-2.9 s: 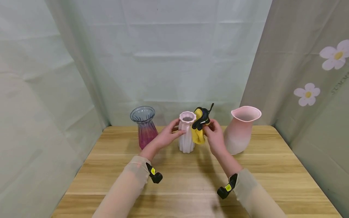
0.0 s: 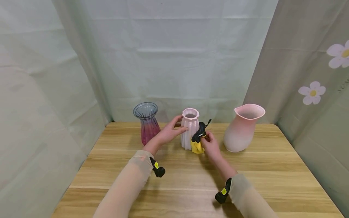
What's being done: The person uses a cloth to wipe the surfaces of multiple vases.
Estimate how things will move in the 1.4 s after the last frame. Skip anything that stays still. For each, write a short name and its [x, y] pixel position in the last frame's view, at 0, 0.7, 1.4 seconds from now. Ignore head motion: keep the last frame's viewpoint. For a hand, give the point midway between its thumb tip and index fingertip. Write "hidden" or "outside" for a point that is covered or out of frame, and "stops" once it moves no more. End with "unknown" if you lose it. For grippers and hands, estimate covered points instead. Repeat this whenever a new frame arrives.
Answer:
yellow and black cloth: [198, 139] [198, 135] [199, 123]
right hand: [195, 136] [196, 131] [196, 120]

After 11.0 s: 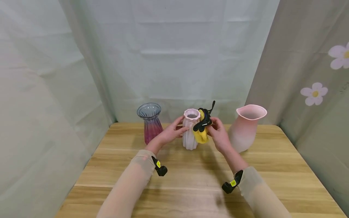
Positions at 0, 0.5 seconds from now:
yellow and black cloth: [202, 126] [210, 126]
right hand: [200, 122] [211, 126]

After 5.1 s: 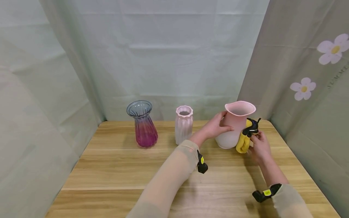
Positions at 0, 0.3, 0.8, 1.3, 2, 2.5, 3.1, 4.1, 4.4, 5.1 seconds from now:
yellow and black cloth: [246, 136] [251, 126] [249, 124] [245, 141] [248, 131] [250, 123] [244, 141] [261, 134] [261, 134] [258, 123]
right hand: [246, 131] [250, 121] [247, 118] [244, 134] [247, 125] [249, 117] [243, 136] [262, 130] [262, 131] [258, 120]

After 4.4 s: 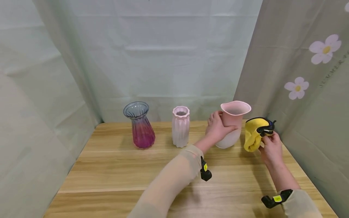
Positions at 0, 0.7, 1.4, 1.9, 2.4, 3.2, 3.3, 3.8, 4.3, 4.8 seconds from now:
yellow and black cloth: [256, 133] [254, 122] [246, 124] [242, 140] [242, 139] [245, 127] [245, 127] [242, 139] [241, 141] [246, 128]
right hand: [258, 130] [253, 120] [242, 117] [240, 133] [239, 133] [241, 118] [242, 118] [239, 133] [240, 133] [244, 120]

